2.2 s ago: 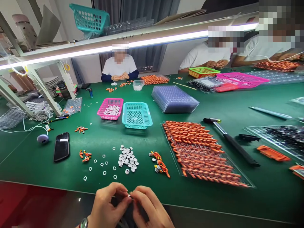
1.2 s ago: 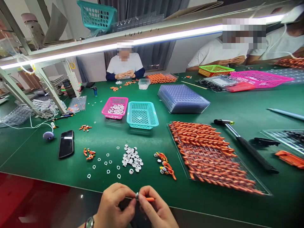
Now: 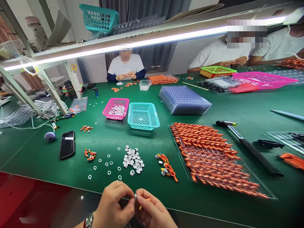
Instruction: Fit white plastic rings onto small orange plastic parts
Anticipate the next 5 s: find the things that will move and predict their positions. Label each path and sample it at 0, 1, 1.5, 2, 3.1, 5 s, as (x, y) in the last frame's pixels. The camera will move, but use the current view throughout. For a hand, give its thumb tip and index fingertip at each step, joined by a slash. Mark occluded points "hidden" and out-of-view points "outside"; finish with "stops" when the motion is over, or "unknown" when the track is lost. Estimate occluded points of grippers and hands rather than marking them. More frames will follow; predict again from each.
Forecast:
small orange plastic part: (138, 201) (142, 201) (138, 203) hidden (148, 195) (143, 205)
left hand: (130, 198)/(135, 204) (129, 197)/(134, 202) (130, 199)/(135, 205) (118, 179)/(118, 187) (137, 191)/(136, 186) (131, 204)/(127, 196)

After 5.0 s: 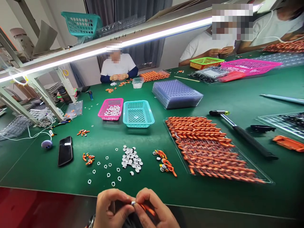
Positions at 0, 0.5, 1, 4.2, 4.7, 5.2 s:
left hand: (131, 207)/(126, 199) (128, 206)/(120, 200) (115, 179)/(115, 175) (127, 199)/(129, 199) (127, 198)/(129, 198) (129, 196)/(132, 199)

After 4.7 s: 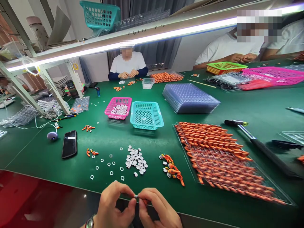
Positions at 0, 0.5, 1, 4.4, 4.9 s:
small orange plastic part: (141, 200) (139, 197) (135, 196) (148, 204) (147, 208)
left hand: (131, 197)/(133, 197) (133, 196)/(136, 199) (128, 195)/(133, 199) (144, 210)/(141, 192) (139, 208)/(133, 194)

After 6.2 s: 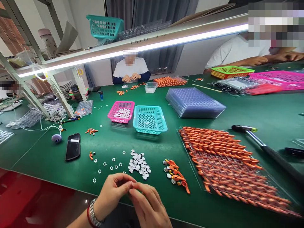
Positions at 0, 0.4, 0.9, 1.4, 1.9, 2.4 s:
small orange plastic part: (133, 186) (142, 196) (144, 202) (143, 199) (142, 200) (143, 204)
left hand: (135, 182)/(136, 183) (141, 193)/(140, 195) (137, 197)/(140, 199) (137, 200)/(142, 203) (134, 199)/(138, 204) (135, 203)/(138, 208)
right hand: (135, 196)/(128, 192) (143, 200)/(141, 197) unknown

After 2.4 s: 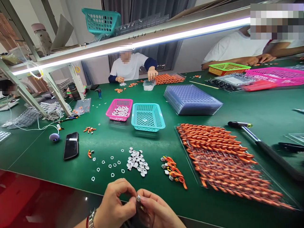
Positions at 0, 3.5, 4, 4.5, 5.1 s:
small orange plastic part: (141, 202) (146, 210) (148, 205) (164, 186) (182, 165)
small orange plastic part: (90, 154) (90, 154) (90, 154) (87, 154) (139, 192)
left hand: (133, 200)/(136, 206) (141, 210)/(136, 203) (141, 207)/(132, 196) (93, 152)/(95, 152) (136, 183)/(138, 182)

